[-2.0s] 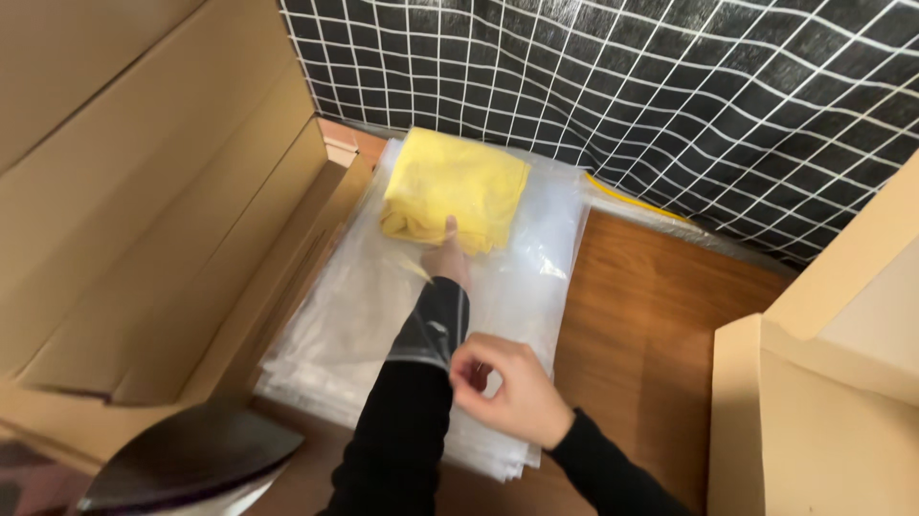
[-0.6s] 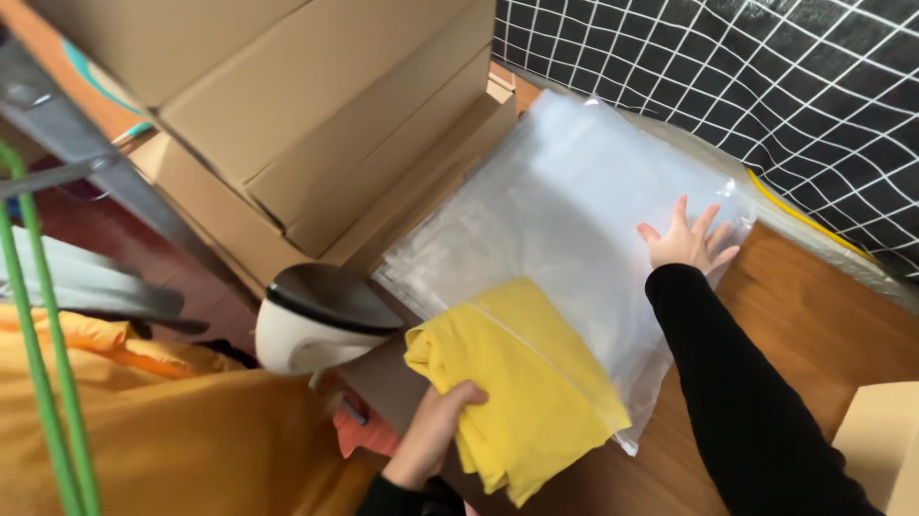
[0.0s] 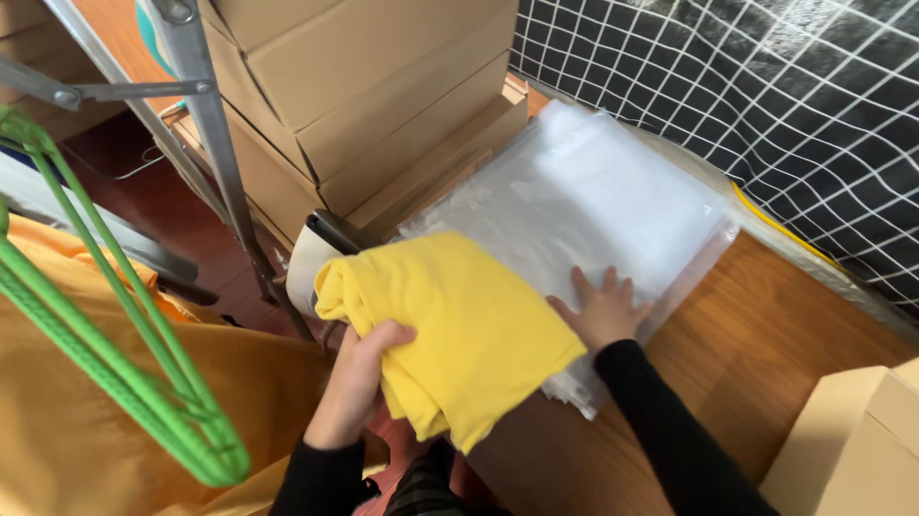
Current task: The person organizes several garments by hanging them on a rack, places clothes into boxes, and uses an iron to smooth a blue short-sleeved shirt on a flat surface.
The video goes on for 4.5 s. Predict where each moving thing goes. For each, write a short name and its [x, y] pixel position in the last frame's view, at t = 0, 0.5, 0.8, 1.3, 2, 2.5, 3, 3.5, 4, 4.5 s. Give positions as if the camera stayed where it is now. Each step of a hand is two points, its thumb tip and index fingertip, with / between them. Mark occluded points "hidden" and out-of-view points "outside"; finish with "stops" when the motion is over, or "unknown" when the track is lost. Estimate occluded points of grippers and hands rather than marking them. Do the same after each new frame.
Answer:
yellow polo shirt with red collar: [448, 333] [555, 262] [572, 262] stops
clear plastic bag: [582, 229] [581, 210] [581, 210] [581, 210] [581, 210] [581, 210] [549, 243] [547, 247] [549, 249] [558, 243]
left hand: [412, 333]/[410, 292] [533, 258]/[515, 222] [547, 248]/[524, 234] [582, 178]/[579, 141] [574, 153]/[566, 128] [504, 191]/[500, 193] [546, 389]/[535, 410] [559, 393]/[553, 407] [466, 299]/[467, 314] [423, 258]/[436, 275]
right hand: [548, 301]/[570, 274] [634, 296]/[627, 287] [692, 321]/[671, 318] [660, 243]/[677, 228] [683, 254]/[717, 246] [597, 361]/[645, 329] [569, 401]/[566, 413] [563, 395]/[562, 407] [584, 395]/[583, 400] [635, 396]/[656, 419]

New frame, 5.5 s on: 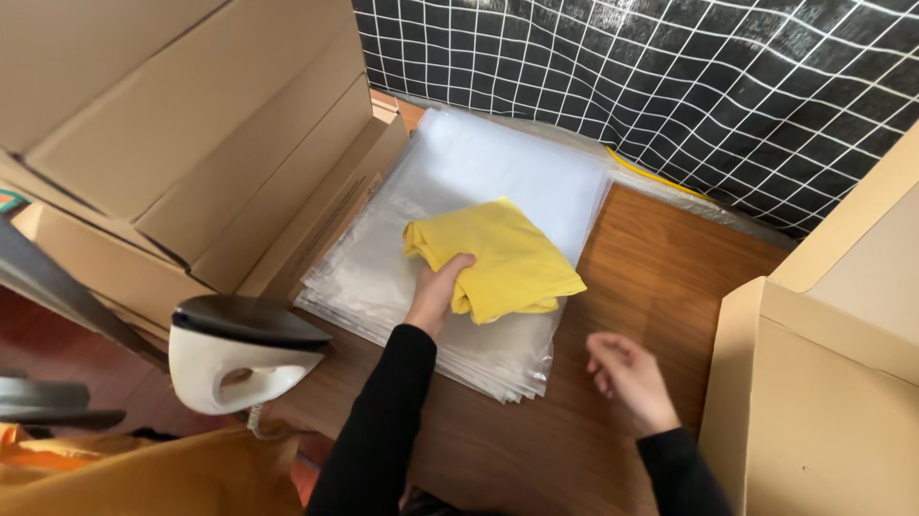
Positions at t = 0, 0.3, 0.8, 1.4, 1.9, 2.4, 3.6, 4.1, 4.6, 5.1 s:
yellow polo shirt with red collar: [497, 259] [505, 318] [542, 473] outside outside outside outside outside outside outside
left hand: [469, 260]/[460, 251] [515, 325]/[488, 310] outside/[577, 504] outside outside outside outside outside outside outside
right hand: [586, 346]/[582, 346] [589, 328]/[587, 314] [585, 481]/[541, 496] outside outside outside outside outside outside outside

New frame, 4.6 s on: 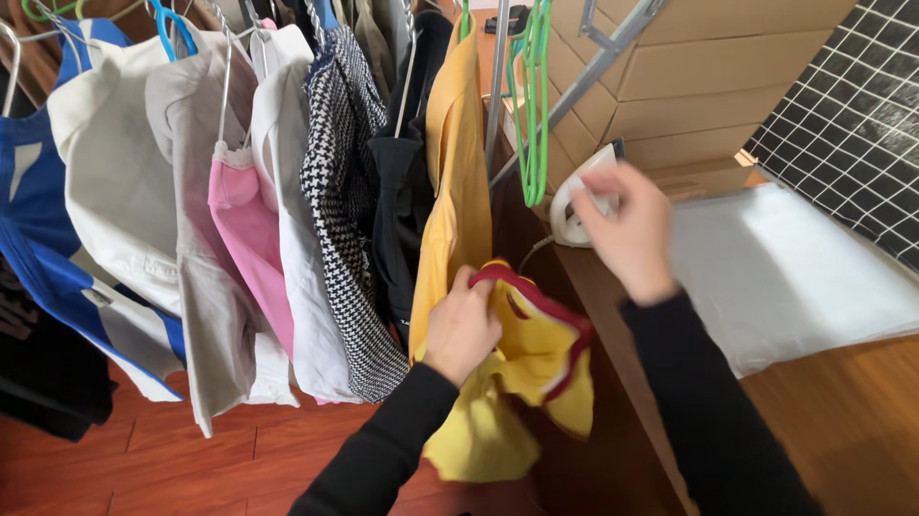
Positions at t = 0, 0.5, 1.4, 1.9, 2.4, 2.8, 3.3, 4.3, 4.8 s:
yellow polo shirt with red collar: [510, 373] [460, 346] [473, 340] [572, 396] outside [559, 475] [587, 461] [683, 509] [592, 429]
green plastic hanger: hidden [545, 71] [698, 347] [712, 430] [745, 492] [720, 449] [615, 402] [712, 424] [582, 319]
left hand: [481, 313]/[490, 292] [458, 277]/[459, 260] [449, 272]/[457, 257] [633, 413]/[632, 384] [636, 418]/[583, 436] [588, 431]/[555, 422] [508, 405]/[491, 402] [501, 345]/[487, 334] [530, 234]/[535, 182]
right hand: [569, 197]/[577, 183] [551, 133]/[563, 122] [774, 433]/[768, 414] [743, 487]/[728, 464] [794, 474]/[746, 465] [642, 418]/[643, 413] [719, 428]/[721, 424] outside/[718, 481] [583, 421]/[578, 386]

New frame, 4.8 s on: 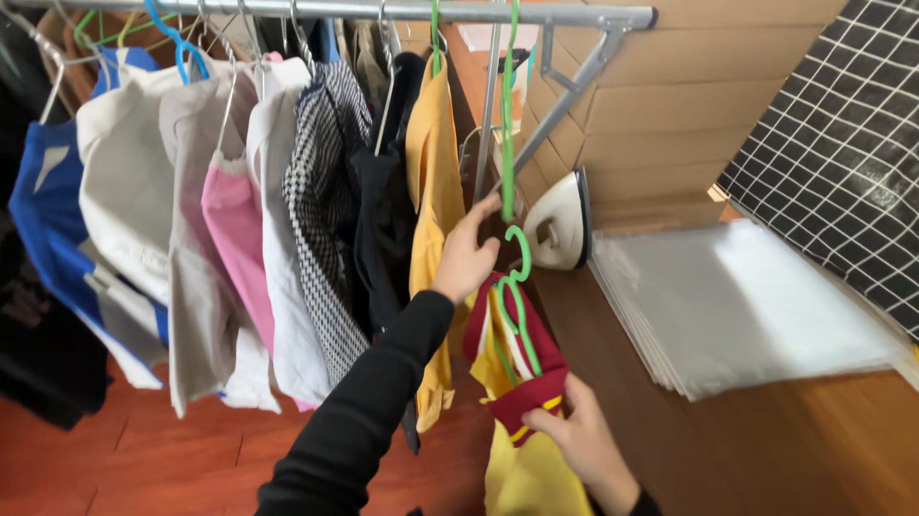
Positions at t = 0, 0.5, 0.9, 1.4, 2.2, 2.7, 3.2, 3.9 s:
yellow polo shirt with red collar: [524, 423] [445, 250] [441, 205] [432, 150] hidden hidden hidden hidden
green plastic hanger: [513, 315] [455, 96] [449, 60] [434, 46] hidden hidden hidden hidden
left hand: [484, 243]/[491, 198] [435, 175]/[417, 119] [388, 160]/[370, 99] [450, 158]/[456, 114] [748, 309]/[791, 306] outside outside [804, 470]/[820, 485]
right hand: [521, 417]/[519, 386] [446, 192]/[453, 172] [433, 143]/[442, 131] [481, 178]/[486, 153] outside outside outside outside

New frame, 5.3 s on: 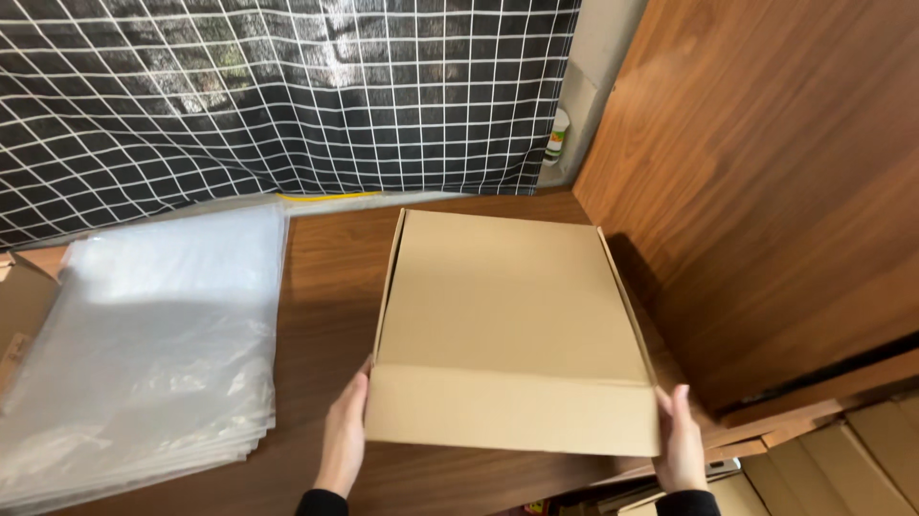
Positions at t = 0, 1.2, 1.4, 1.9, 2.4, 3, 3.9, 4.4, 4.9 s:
empty cardboard box: [510, 330] [547, 160] [552, 141] [549, 167] [537, 251] [518, 397] outside outside outside
left hand: [358, 378]/[369, 360] [340, 228]/[323, 179] [334, 189]/[316, 133] [316, 218]/[337, 208] [318, 273]/[342, 226] [362, 364]/[382, 367] outside [743, 455]/[713, 400] [710, 362]/[670, 331]
right hand: [680, 388]/[639, 382] [678, 202]/[672, 215] [679, 185]/[670, 154] [674, 210]/[668, 177] [724, 331]/[707, 265] [641, 510]/[635, 487] outside outside outside

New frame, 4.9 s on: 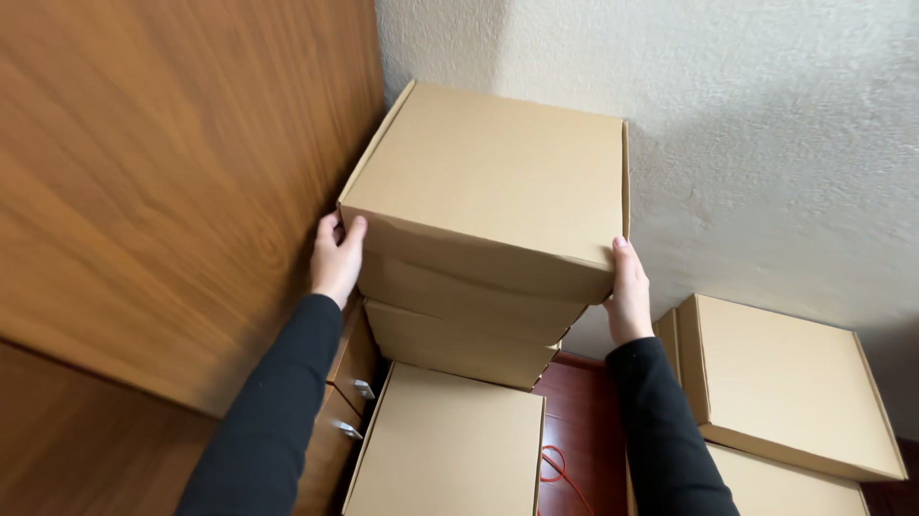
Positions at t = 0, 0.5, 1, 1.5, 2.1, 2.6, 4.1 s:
empty cardboard box: [488, 186] [762, 151] [762, 151] [762, 151] [762, 151] [762, 151] hidden
cardboard box with blue shirt inside: [452, 447] [452, 447] [452, 447] [572, 358] [603, 403] [718, 382] [116, 457]
left hand: [367, 216]/[340, 214] [388, 299]/[364, 289] [395, 387]/[373, 388] [424, 400]/[385, 398] [411, 418]/[400, 419] [484, 401]/[464, 384] outside
right hand: [614, 236]/[617, 236] [612, 281]/[610, 273] [589, 357]/[604, 360] [583, 374]/[598, 385] [626, 400]/[609, 401] [712, 430]/[704, 429] [326, 280]/[323, 281]

